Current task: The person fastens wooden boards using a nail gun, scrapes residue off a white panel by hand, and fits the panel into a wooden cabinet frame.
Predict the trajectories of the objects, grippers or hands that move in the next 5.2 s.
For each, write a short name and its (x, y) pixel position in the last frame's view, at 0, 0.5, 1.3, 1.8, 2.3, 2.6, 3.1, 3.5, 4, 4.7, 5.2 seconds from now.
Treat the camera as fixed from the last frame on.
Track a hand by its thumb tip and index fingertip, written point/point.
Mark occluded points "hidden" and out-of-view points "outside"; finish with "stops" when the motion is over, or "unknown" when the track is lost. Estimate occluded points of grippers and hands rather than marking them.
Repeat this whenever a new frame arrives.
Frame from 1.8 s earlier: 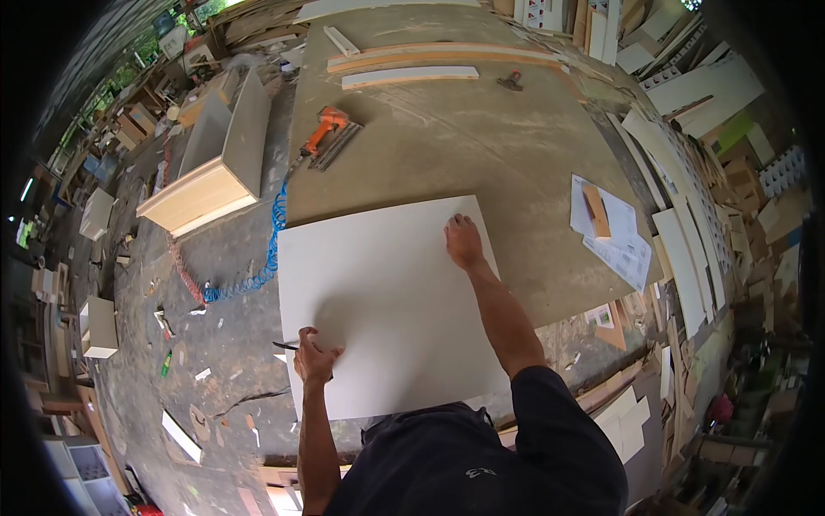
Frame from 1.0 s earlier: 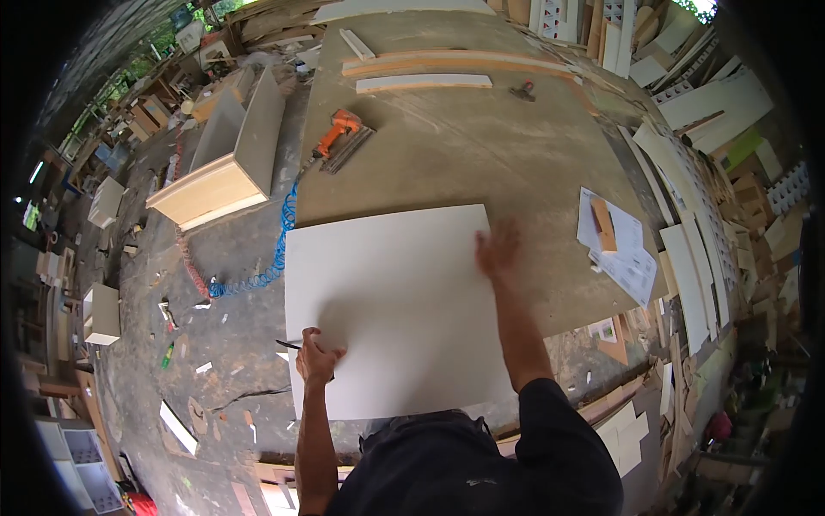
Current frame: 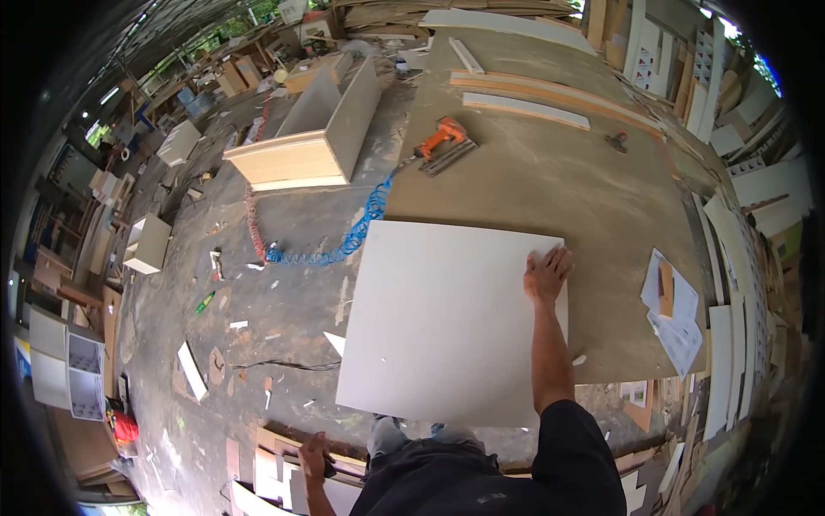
black tape measure and pencil: (326, 463) (289, 430) hidden hidden (272, 413) (275, 379) (300, 388) (281, 399) (289, 392) (315, 398) (332, 416)
left hand: (323, 434)/(327, 434) (289, 408)/(292, 407) (286, 427)/(287, 430) (281, 419)/(282, 422) (278, 396)/(279, 397) (282, 359)/(285, 361) (307, 367)/(311, 368) (286, 378)/(289, 380) (295, 373)/(298, 375) (332, 376)/(339, 376) (347, 397)/(349, 398)
right hand: (528, 257)/(555, 248) (314, 309)/(323, 303) (373, 252)/(392, 237) (374, 243)/(380, 240) (322, 326)/(328, 314) (320, 357)/(336, 333) (357, 316)/(378, 307) (351, 317)/(365, 304) (333, 335)/(345, 324) (422, 389)/(448, 367) (568, 398)/(580, 393)

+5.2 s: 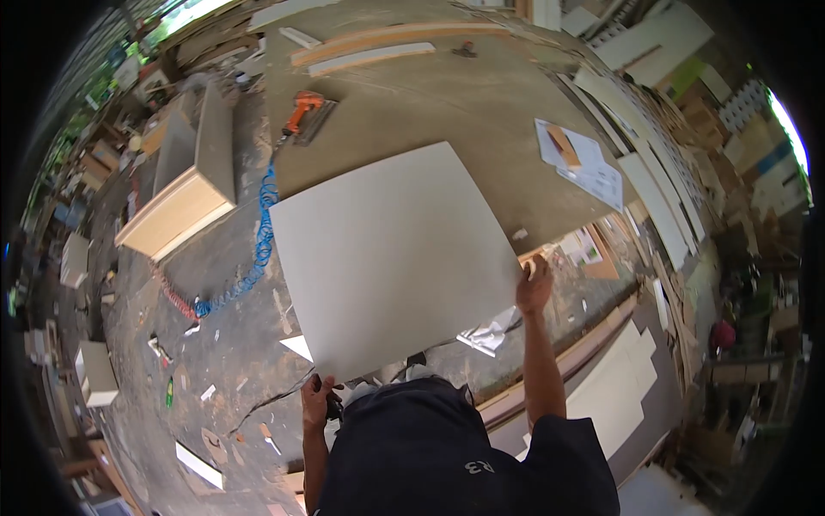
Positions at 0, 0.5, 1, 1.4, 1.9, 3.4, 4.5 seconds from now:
square white panel: (393, 261) (375, 294) (364, 289) (323, 283) (220, 324) (103, 187) (104, 197)
black tape measure and pencil: (330, 404) (331, 443) (333, 431) (279, 433) (206, 419) (119, 368) (97, 279)
left hand: (332, 376)/(334, 378) (328, 420)/(330, 418) (322, 412)/(328, 412) (261, 411)/(275, 408) (193, 399)/(197, 400) (116, 361)/(119, 363) (96, 275)/(98, 276)
right hand: (526, 266)/(535, 257) (348, 223)/(348, 195) (336, 212)/(355, 194) (268, 229)/(294, 205) (78, 414)/(52, 375) (49, 208)/(49, 200) (88, 192)/(93, 184)

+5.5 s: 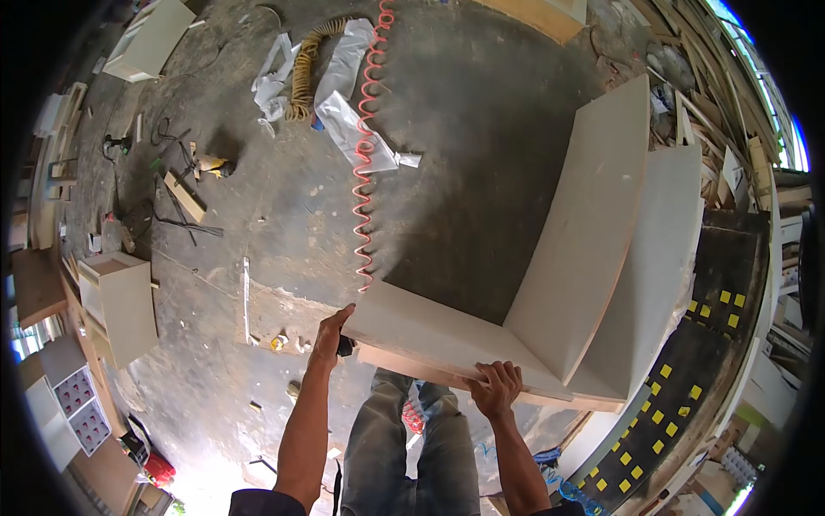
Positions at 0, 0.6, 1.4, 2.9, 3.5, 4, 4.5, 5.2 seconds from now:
square white panel: (432, 338) (429, 326) (463, 329) (455, 345) (464, 339) (469, 340) (470, 342) (462, 336)
long white divider board with wooden edge: (586, 232) (586, 232) (586, 232) (598, 281) (588, 282) (576, 276) (577, 275) (586, 265)
left hand: (348, 309)/(358, 308) (364, 310)/(370, 321) (363, 332)/(367, 312) (358, 340)/(341, 316) (375, 339)/(353, 311) (375, 339)/(354, 311) (373, 341)/(355, 312) (365, 338)/(358, 307)
right hand: (463, 378)/(480, 369) (468, 375)/(478, 362) (616, 361)/(620, 366) (607, 349)/(612, 352) (585, 348)/(588, 356) (573, 342)/(573, 350) (565, 350)/(563, 359) (555, 366)/(560, 372)

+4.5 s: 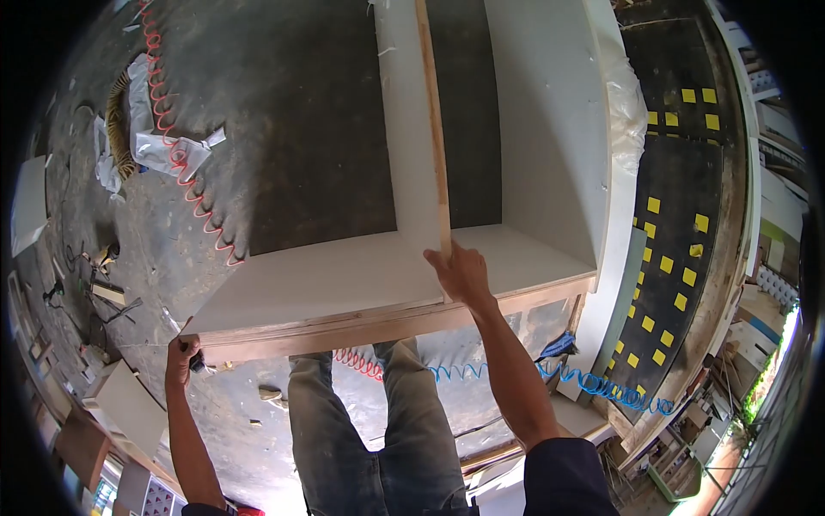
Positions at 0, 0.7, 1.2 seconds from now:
square white panel: (329, 284) (309, 285) (307, 283)
long white divider board with wooden edge: (418, 135) (402, 117) (395, 127)
right hand: (430, 247)/(444, 257) (435, 271)/(454, 274) (440, 272)/(452, 283)

